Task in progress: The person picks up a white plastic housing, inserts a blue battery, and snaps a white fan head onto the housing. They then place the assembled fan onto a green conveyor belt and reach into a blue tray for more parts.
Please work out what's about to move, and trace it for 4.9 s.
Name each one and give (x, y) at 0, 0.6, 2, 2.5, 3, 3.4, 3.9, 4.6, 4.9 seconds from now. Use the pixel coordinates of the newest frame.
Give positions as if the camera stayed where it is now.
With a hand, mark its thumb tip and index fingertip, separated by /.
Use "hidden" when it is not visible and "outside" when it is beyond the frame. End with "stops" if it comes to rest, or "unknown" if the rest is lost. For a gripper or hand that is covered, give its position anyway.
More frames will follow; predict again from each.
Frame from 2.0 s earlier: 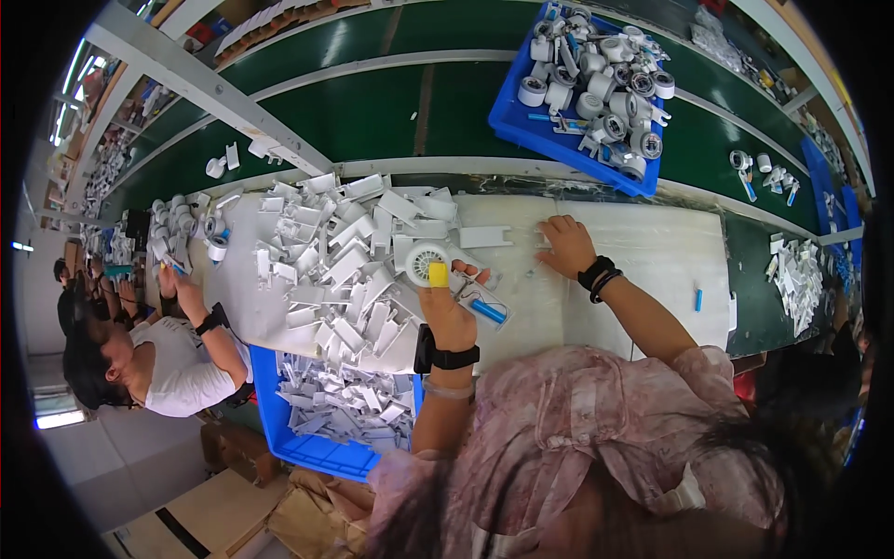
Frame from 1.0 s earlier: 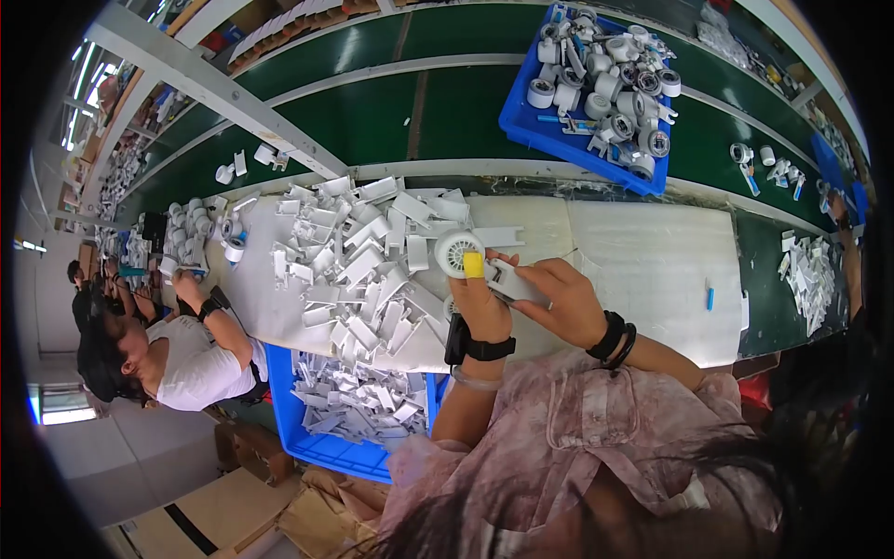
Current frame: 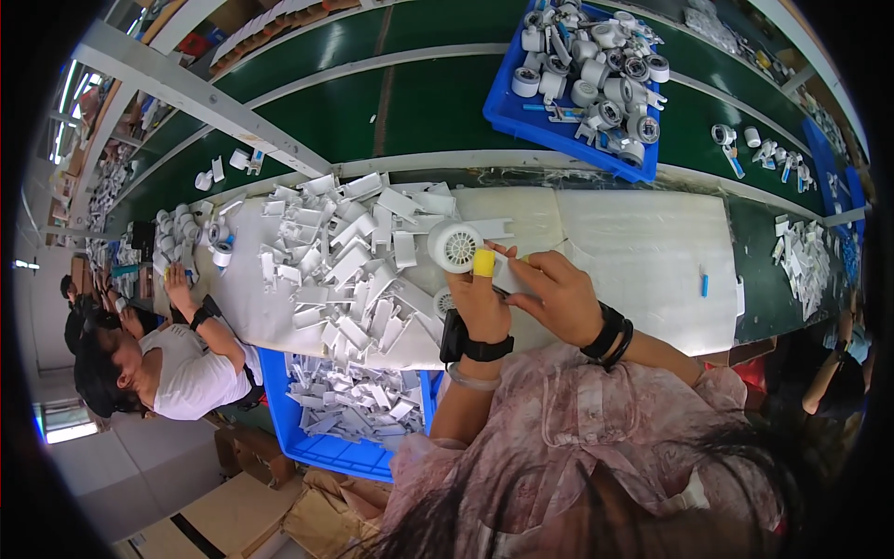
white handheld fan with blue battery: (472, 257) (485, 253) (521, 253) (516, 251) (506, 247) (513, 248) (501, 254) (515, 253) (503, 265)
white plastic handle cover: (511, 277) (525, 281) (551, 294) (553, 284) (537, 275) (543, 270) (546, 286) (555, 274) (547, 284)
left hand: (482, 253)/(477, 241) (492, 252)/(476, 230) (533, 272)/(514, 229) (531, 272)/(509, 234) (493, 258)/(501, 231) (525, 265)/(507, 232) (510, 260)/(503, 223) (511, 262)/(505, 235) (495, 276)/(486, 249)
right hand: (517, 305)/(516, 263) (538, 289)/(520, 283) (547, 306)/(527, 298) (540, 306)/(550, 255) (541, 309)/(540, 276) (542, 306)/(540, 274) (548, 304)/(537, 292) (532, 318)/(548, 279) (533, 314)/(523, 301)

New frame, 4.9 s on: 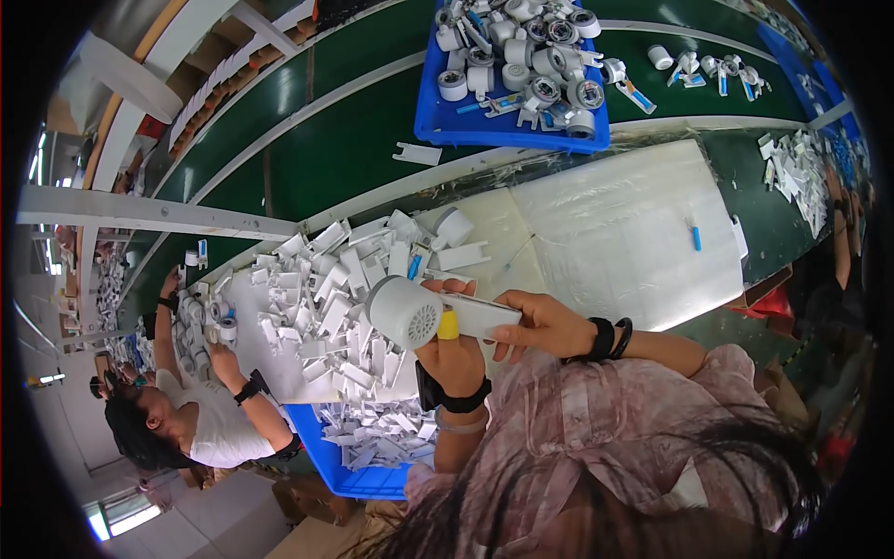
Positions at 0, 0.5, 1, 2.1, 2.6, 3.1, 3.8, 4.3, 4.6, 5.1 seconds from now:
white handheld fan with blue battery: (430, 313) (429, 329) (422, 326) (349, 151) (336, 146) stops
white plastic handle cover: (481, 319) (475, 333) (473, 325) (366, 175) (340, 161) stops
flat white plastic housing piece: (418, 154) (418, 154) (418, 154) (418, 154) (418, 154) (385, 114) hidden hidden hidden hidden
white fan with open handle and battery: (626, 82) (626, 82) (626, 82) (626, 82) hidden hidden (622, 56) (676, 113) (713, 156) (643, 263)
left hand: (445, 311)/(432, 286) (441, 326)/(421, 298) (431, 325)/(411, 297) (352, 164)/(349, 157) (347, 164)/(334, 166) (344, 203)/(328, 202) (316, 284)/(300, 278) (472, 238)/(467, 209) (593, 231)/(590, 176) (568, 271)/(558, 237)
right hand: (497, 335)/(489, 320) (484, 339)/(478, 341) (492, 348)/(487, 321) (557, 254)/(552, 255) (578, 230)/(574, 234) (567, 242)/(563, 245) (604, 97)/(600, 92) (644, 146)/(648, 145) (648, 218)/(644, 221) (595, 288)/(598, 291)

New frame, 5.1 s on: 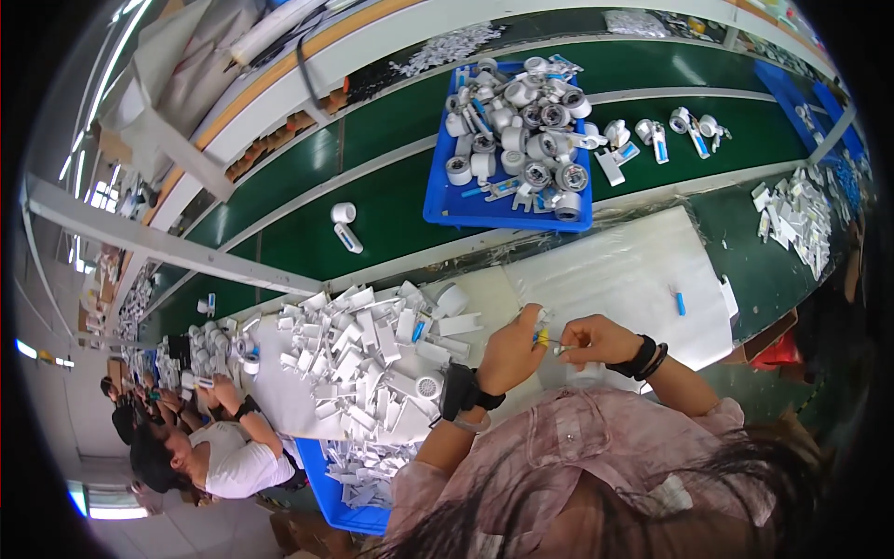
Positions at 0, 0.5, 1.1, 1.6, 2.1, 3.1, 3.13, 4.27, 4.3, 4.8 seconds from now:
white fan with open handle and battery: (548, 337) (546, 331) (547, 331) (552, 334) (551, 337) (371, 258) (366, 260) (349, 241) stops
white fan with open handle and battery: (620, 143) (620, 143) (620, 143) (620, 143) (620, 143) (620, 143) (620, 143) (593, 311) (594, 313) (572, 329)
left hand: (544, 339)/(536, 310) (525, 333)/(532, 316) (534, 351)/(537, 317) (540, 353)/(545, 327) (546, 349)/(544, 325) (372, 248)/(374, 245) (368, 247)/(366, 244) (583, 294)/(588, 303) (586, 297)/(592, 307) (567, 316)/(572, 312)
right hand: (566, 354)/(570, 357) (562, 337)/(561, 325) (558, 342)/(556, 335) (560, 342)/(559, 334) (558, 345)/(557, 336) (605, 210)/(615, 200) (600, 203)/(614, 192) (614, 321)/(614, 291) (609, 324)/(607, 294) (602, 341)/(589, 344)

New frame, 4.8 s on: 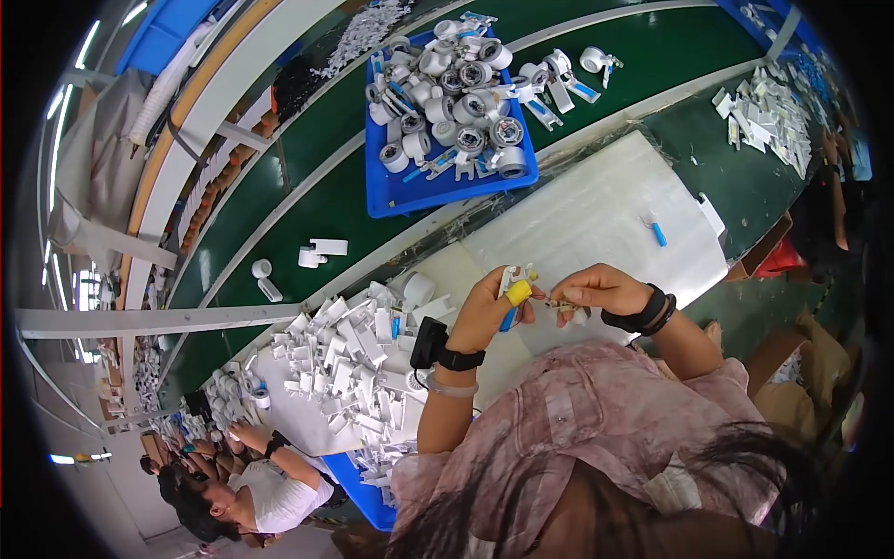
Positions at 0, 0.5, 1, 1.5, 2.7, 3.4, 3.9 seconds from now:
left hand: (524, 283)/(532, 276) (515, 289)/(530, 287) (518, 325)/(520, 289) (519, 329)/(524, 293) (525, 325)/(530, 293) (533, 316)/(533, 291) (534, 319)/(536, 293)
right hand: (567, 302)/(555, 307) (547, 288)/(549, 283) (541, 312)/(536, 309) (539, 316)/(535, 311) (541, 311)/(538, 308) (543, 317)/(541, 308) (548, 314)/(546, 306)

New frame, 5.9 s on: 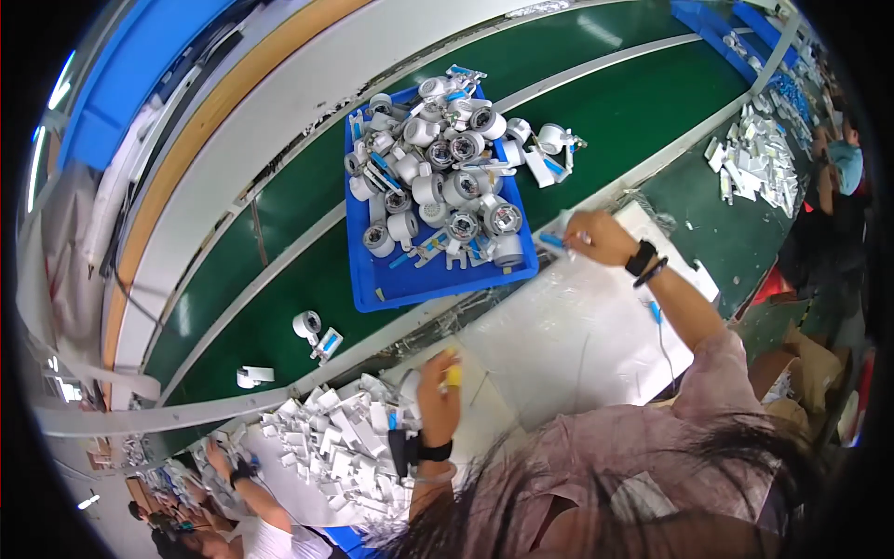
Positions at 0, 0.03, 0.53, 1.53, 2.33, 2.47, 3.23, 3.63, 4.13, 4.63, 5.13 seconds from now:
white fan with open handle and battery: (566, 238) (564, 253) (547, 418) (530, 442) (532, 440) (535, 440) (533, 435) (509, 425) (355, 362) (302, 318) (302, 318)
white fan with open handle and battery: (542, 157) (542, 157) (542, 157) (542, 157) (542, 157) (542, 157) (542, 157) (542, 157) (542, 157) (534, 171) (584, 223)
left hand: (450, 381)/(446, 352) (472, 380)/(466, 350) (541, 406)/(538, 367) (519, 425)/(526, 405) (533, 439)/(534, 408) (532, 439)/(535, 409) (531, 433)/(532, 412) (510, 423)/(512, 410) (340, 362)/(352, 356) (368, 370)/(353, 357) (428, 383)/(421, 363)
right hand: (568, 243)/(571, 240) (570, 254)/(572, 251) (563, 410)/(553, 411) (560, 410)/(552, 404) (552, 426)/(552, 428) (552, 427)/(551, 430) (550, 425)/(545, 429) (528, 417)/(524, 418) (573, 229)/(566, 223) (533, 157)/(533, 154) (589, 206)/(593, 205)

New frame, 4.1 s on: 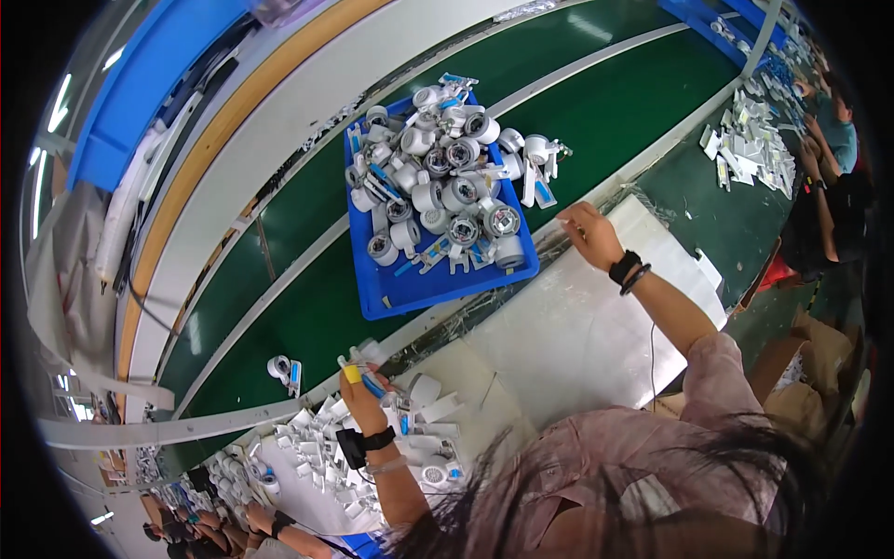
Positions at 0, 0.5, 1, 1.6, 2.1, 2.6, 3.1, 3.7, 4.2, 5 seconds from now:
white fan with open handle and battery: (365, 368) (311, 327) stops
white fan with open handle and battery: (535, 177) (531, 172) (581, 218) (556, 388) (540, 400) (541, 414) (549, 416) stops
left hand: (349, 368)/(361, 361) (377, 375)/(362, 364) (437, 385)/(429, 365) (556, 393)/(549, 358) (533, 403)/(527, 383) (540, 413)/(536, 392) (550, 422)/(546, 397) (554, 421)/(548, 403) (556, 426)/(542, 396) (550, 416)/(548, 395)
right hand: (571, 225)/(563, 220) (529, 158)/(528, 155) (585, 202)/(589, 201) (558, 369)/(560, 361) (569, 384)/(571, 370) (566, 406)/(563, 404) (567, 406)/(564, 407) stops

